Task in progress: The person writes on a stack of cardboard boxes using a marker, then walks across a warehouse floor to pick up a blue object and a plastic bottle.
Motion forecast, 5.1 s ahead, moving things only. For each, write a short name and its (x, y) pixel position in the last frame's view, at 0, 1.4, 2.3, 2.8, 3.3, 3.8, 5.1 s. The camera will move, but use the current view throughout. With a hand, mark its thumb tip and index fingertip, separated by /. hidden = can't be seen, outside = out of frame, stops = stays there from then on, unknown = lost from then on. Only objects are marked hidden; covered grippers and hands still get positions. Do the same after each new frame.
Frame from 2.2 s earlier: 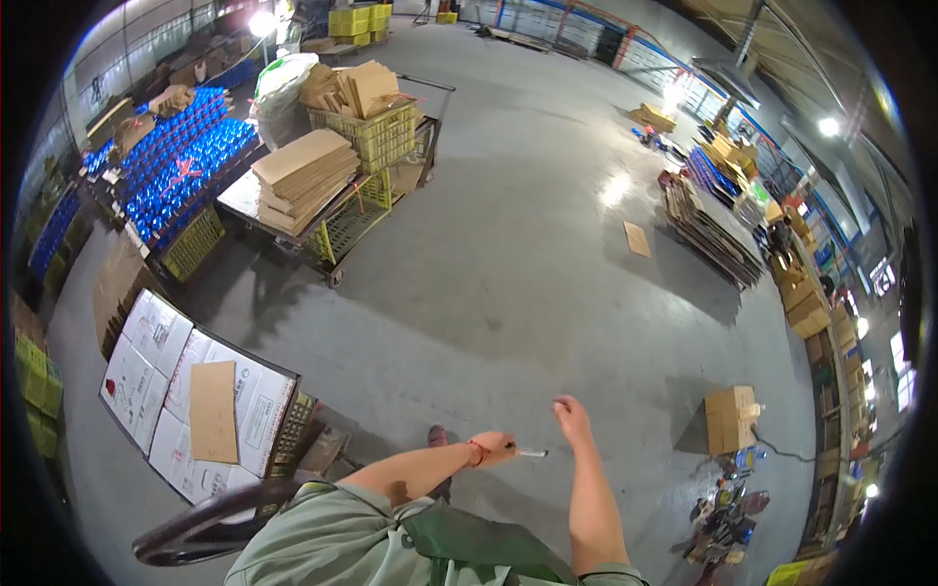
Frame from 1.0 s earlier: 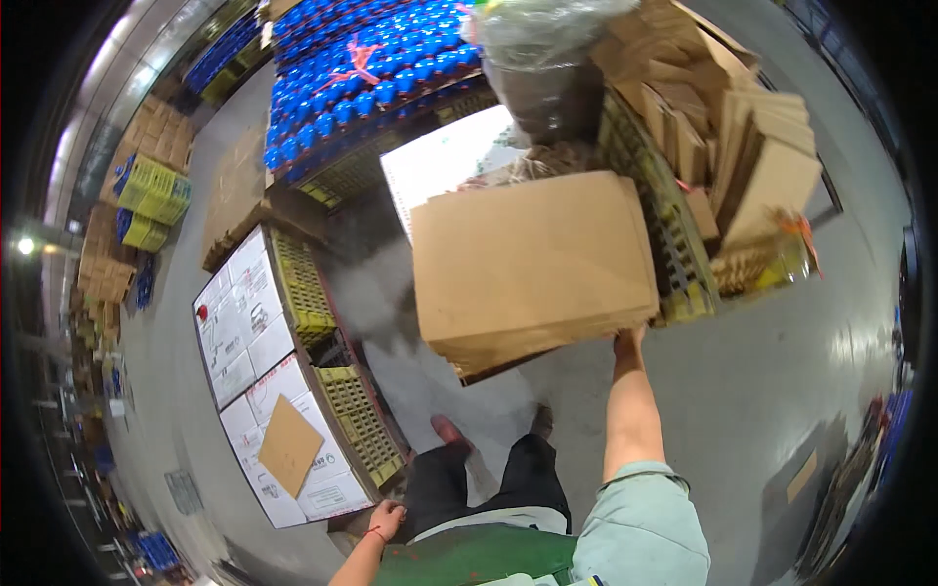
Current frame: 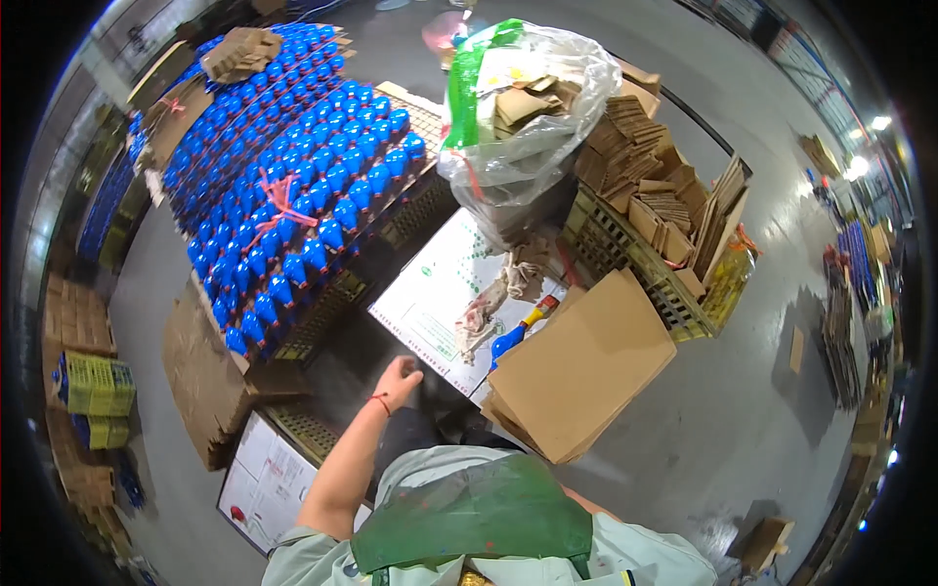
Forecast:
left hand: (416, 372)/(408, 358) (470, 267)/(479, 249) (622, 352)/(629, 341) (755, 532)/(754, 534) (752, 438)/(749, 432) (808, 499)/(806, 498) outside
right hand: (555, 463)/(549, 464) (369, 494)/(368, 493) (553, 546)/(551, 541) (626, 556)/(623, 553) (723, 550)/(721, 548) (737, 555)/(734, 553) outside

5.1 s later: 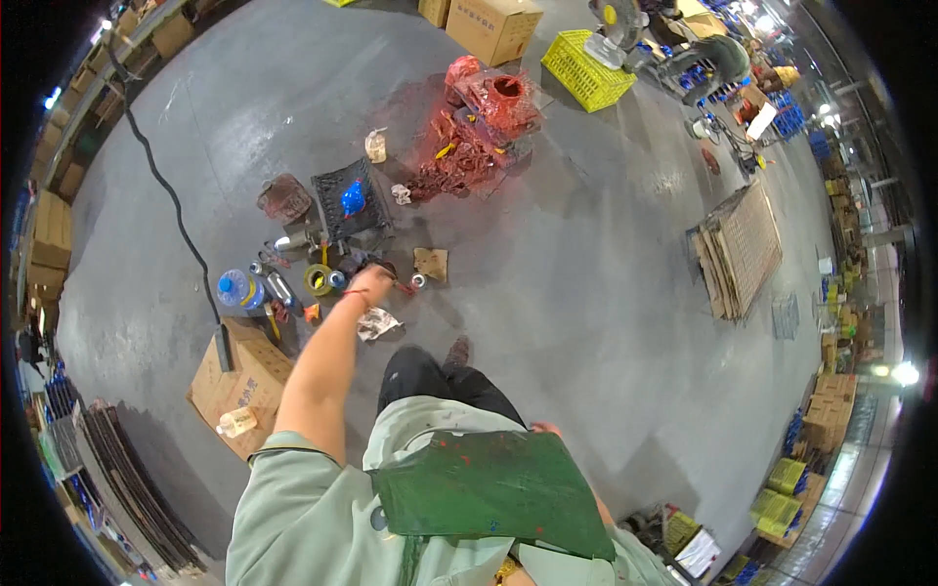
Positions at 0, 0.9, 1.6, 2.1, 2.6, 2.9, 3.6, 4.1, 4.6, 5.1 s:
stained plastic bottle: (375, 145) (392, 142) (435, 165) (483, 119) (482, 102) (479, 134) (499, 220) (498, 215) (511, 201) (363, 282)
stained white rag: (377, 324) (377, 324) (377, 324) (377, 324) (377, 324) (377, 324) (385, 312) (389, 280) (439, 247) (552, 424)
blue and black cloth: hidden hidden hidden (375, 250) (375, 250) (375, 250) (375, 250) (368, 251) (438, 271) (533, 455)
left hand: (390, 281)/(389, 276) (403, 138)/(398, 133) (430, 154)/(421, 155) (477, 98)/(465, 103) (512, 185)/(497, 200) (479, 229)/(481, 241) (397, 320)/(405, 337) (391, 250)/(363, 254) (454, 273)/(457, 282) (536, 443)/(542, 444)
right hand: (533, 423)/(529, 419) (511, 211)/(505, 203) (522, 183)/(513, 178) (493, 128)/(459, 109) (477, 93)/(469, 82) (485, 126)/(466, 109) (538, 218)/(514, 200) (540, 219)/(517, 196) (516, 197)/(500, 184) (353, 290)/(349, 275)

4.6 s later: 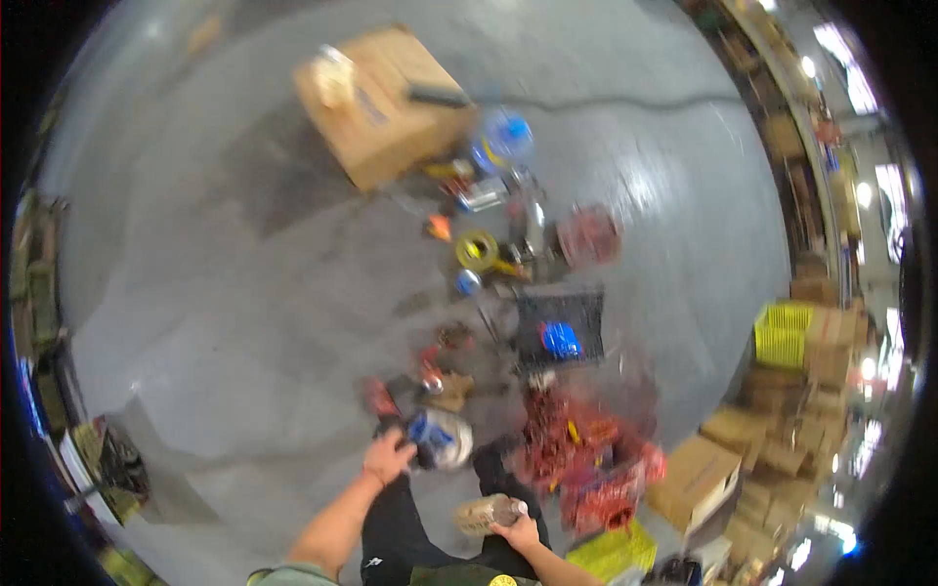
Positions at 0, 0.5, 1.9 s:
stained plastic bottle: (488, 514) (401, 356) (56, 311)
stained white rag: (451, 444) (216, 526) (56, 442)
blue and black cloth: (421, 435) (181, 499) hidden
left hand: (414, 448)/(401, 443) (196, 500)/(197, 494) (53, 435)/(57, 439)
right hand: (491, 526)/(511, 505) (418, 354)/(444, 338) (52, 312)/(55, 287)

